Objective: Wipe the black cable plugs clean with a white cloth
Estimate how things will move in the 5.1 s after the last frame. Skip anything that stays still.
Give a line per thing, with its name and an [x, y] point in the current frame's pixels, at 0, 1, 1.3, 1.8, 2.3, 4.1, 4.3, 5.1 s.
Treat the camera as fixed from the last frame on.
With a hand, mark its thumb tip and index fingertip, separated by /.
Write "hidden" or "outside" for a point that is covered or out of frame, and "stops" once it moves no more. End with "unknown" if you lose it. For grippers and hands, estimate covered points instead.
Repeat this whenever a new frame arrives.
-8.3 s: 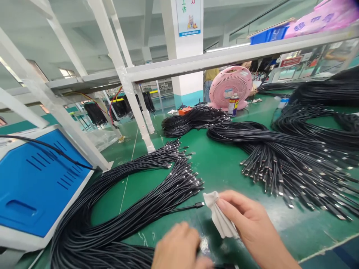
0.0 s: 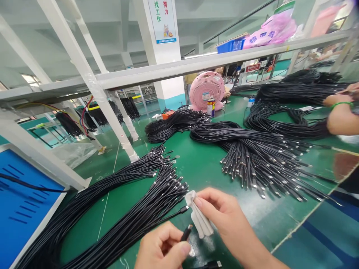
white cloth: [199, 217] [194, 232] [188, 265] [192, 257] [208, 212] [206, 213] [205, 215] [207, 217]
black cable with plug: [183, 210] [183, 210] [183, 210] [204, 201] [196, 200] [194, 205] stops
right hand: [193, 197]/[192, 208] [187, 215]/[188, 227] [180, 241]/[183, 255] [181, 233]/[177, 239] [205, 194]/[200, 201] [200, 193]/[199, 206] [199, 195]/[198, 207] [198, 195]/[195, 207]

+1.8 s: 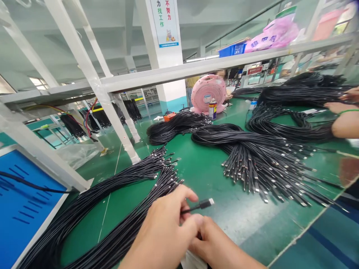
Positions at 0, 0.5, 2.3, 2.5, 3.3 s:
white cloth: [192, 262] [210, 216] [208, 217] [206, 219] [208, 220]
black cable with plug: [205, 204] [197, 203] [195, 208] stops
left hand: [190, 216]/[196, 209] [197, 207]/[198, 213] [195, 211]/[195, 220] unknown
right hand: [182, 236]/[178, 242] [206, 197]/[201, 205] [201, 196]/[200, 209] [200, 198]/[199, 210] [199, 198]/[196, 210]

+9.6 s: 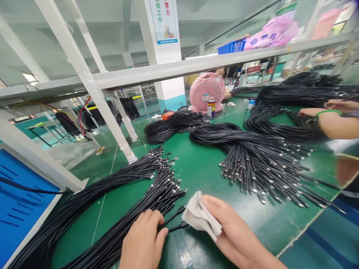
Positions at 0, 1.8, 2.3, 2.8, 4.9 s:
white cloth: [200, 216] [189, 244] [185, 249] [188, 244] [193, 231]
black cable with plug: [183, 225] hidden hidden [169, 230] hidden
right hand: [200, 198]/[198, 210] [180, 215]/[179, 227] [178, 221]/[175, 234] [181, 217]/[178, 229] [192, 215]/[185, 221]

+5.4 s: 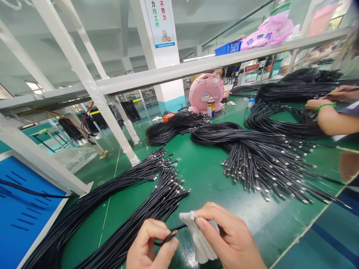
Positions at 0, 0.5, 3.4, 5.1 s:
white cloth: [201, 238] [204, 230] [188, 246] [200, 233]
black cable with plug: [171, 236] outside hidden hidden
black cable with plug: [183, 226] [183, 226] [168, 225] [177, 239]
left hand: [168, 236]/[164, 238] outside [170, 232]/[169, 245] [171, 236]/[170, 247]
right hand: [197, 217]/[190, 225] [200, 212]/[196, 219] [181, 219]/[179, 234] [194, 214]/[194, 227]

